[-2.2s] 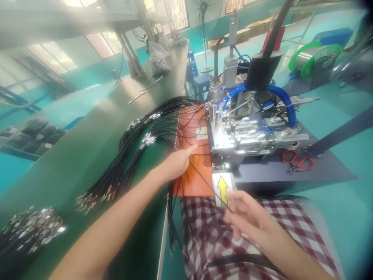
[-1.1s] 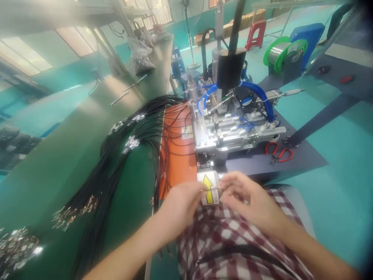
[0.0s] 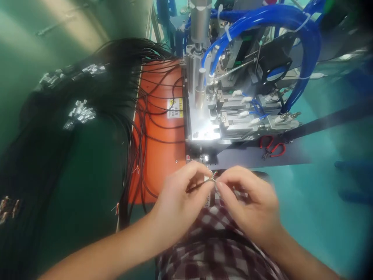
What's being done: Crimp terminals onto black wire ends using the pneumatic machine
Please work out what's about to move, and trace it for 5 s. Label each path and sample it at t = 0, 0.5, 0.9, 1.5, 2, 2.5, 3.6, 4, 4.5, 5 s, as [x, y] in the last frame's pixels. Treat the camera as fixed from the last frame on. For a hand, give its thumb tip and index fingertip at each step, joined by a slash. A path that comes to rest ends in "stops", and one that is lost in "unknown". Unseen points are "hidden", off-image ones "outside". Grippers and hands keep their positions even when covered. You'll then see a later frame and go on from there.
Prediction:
black cable with stripped end: [204, 182] [207, 174] [205, 174] [206, 175] [208, 178] [206, 174] [204, 173] stops
left hand: [210, 184]/[211, 187] [208, 179]/[209, 183] [203, 175]/[207, 182] [206, 177]/[207, 185] [208, 179]/[207, 195] [208, 177]/[208, 189] [201, 171]/[199, 186] [201, 172]/[200, 185] [202, 173]/[200, 185] [204, 174]/[202, 185]
right hand: [221, 184]/[220, 191] [219, 177]/[215, 177] [215, 175]/[213, 174] [218, 177]/[211, 177] [213, 170]/[214, 180] [215, 175]/[212, 174] [215, 181]/[208, 178] [212, 183]/[210, 184] [211, 186]/[206, 186] [217, 185]/[210, 179]

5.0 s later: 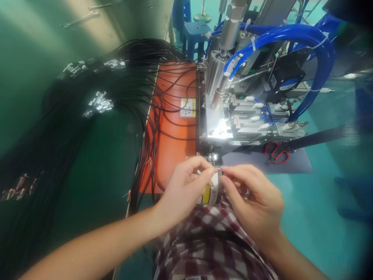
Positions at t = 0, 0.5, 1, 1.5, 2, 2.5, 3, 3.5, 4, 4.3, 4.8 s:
black cable with stripped end: [216, 170] [218, 169] [216, 170] [217, 171] [218, 172] [219, 173] [217, 164] [215, 159] [216, 157] [215, 159] [217, 165]
left hand: [218, 168]/[214, 179] [218, 167]/[216, 176] [219, 169]/[215, 178] [217, 168]/[216, 174] [220, 173]/[215, 174] [218, 170]/[215, 180] [217, 162]/[216, 171] [219, 155]/[212, 165] [217, 154]/[212, 166] [218, 155]/[213, 165] [218, 162]/[212, 167]
right hand: [228, 179]/[223, 173] [224, 179]/[222, 181] [225, 180]/[221, 181] [217, 171]/[219, 185] [220, 174]/[222, 184] [220, 177]/[223, 187] [218, 166]/[221, 177] [218, 162]/[216, 168] [225, 169]/[218, 157] [226, 171]/[218, 159] [220, 164]/[220, 173]

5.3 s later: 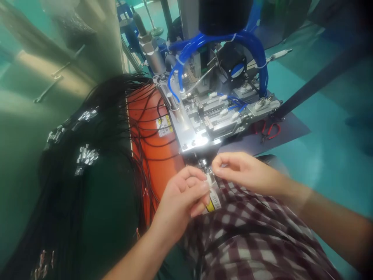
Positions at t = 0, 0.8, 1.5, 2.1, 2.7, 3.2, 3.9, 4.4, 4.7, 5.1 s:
black cable with stripped end: [209, 176] [204, 177] [205, 178] [208, 179] [205, 175] [197, 171] [197, 175] [198, 178] [201, 181] [210, 186]
left hand: [211, 183]/[204, 182] [202, 177]/[198, 176] [204, 176]/[199, 184] [208, 181]/[202, 186] [202, 175]/[199, 180] [194, 169]/[191, 175] [194, 172]/[192, 178] [198, 174]/[194, 179] [200, 177]/[196, 182] [213, 187]/[206, 190]
right hand: [212, 173]/[216, 179] [204, 181]/[205, 182] [207, 180]/[209, 183] [212, 170]/[211, 172] [208, 177]/[209, 177] [200, 169]/[201, 170] [199, 175]/[205, 175] [200, 179]/[206, 179] [202, 182]/[206, 183] [214, 180]/[209, 188]

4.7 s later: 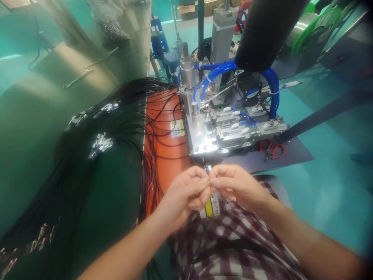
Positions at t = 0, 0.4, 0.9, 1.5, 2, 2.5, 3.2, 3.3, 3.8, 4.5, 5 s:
black cable with stripped end: [209, 182] [216, 189] [212, 184] [207, 176] [209, 175] [208, 177] [216, 188] [216, 188] [208, 177] [210, 178] [211, 179]
left hand: [209, 178]/[204, 182] [219, 189]/[211, 191] [217, 183]/[210, 189] [208, 176]/[202, 182] [207, 174]/[203, 181] [206, 175]/[203, 182] [219, 188]/[212, 194] [219, 187]/[212, 192] [209, 176]/[205, 182] [210, 176]/[208, 181] [211, 181]/[207, 187]
right hand: [209, 183]/[212, 185] [220, 184]/[215, 190] [220, 180]/[216, 184] [209, 175]/[209, 179] [216, 176]/[213, 175] [217, 180]/[212, 183] [214, 184]/[218, 188] [214, 181]/[217, 186] [213, 176]/[212, 182] [211, 175]/[216, 184] [216, 179]/[217, 187]

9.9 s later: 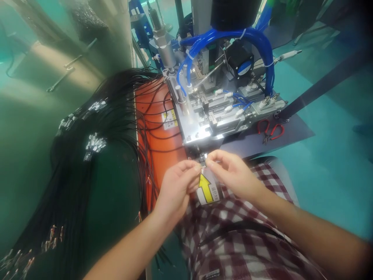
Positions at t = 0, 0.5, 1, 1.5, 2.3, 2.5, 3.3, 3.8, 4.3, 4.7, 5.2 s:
black cable with stripped end: [202, 166] [203, 167] [206, 168] [204, 168] [203, 169] [204, 169] [205, 168] [206, 168] [213, 167] [208, 164] [204, 154]
left hand: [205, 167]/[201, 174] [206, 168]/[200, 174] [207, 169]/[202, 175] [206, 169]/[201, 176] [205, 168]/[200, 175] [206, 168]/[201, 175] [208, 170]/[203, 174] [218, 171]/[213, 172] [218, 171]/[212, 181] [210, 168]/[209, 171] [195, 162]/[203, 159]
right hand: [207, 163]/[208, 169] [205, 167]/[208, 174] [210, 169]/[211, 175] [208, 166]/[208, 171] [204, 170]/[206, 175] [205, 168]/[208, 174] [208, 164]/[212, 174] [211, 162]/[214, 171] [214, 164]/[219, 175] [214, 159]/[218, 169] [209, 150]/[214, 158]

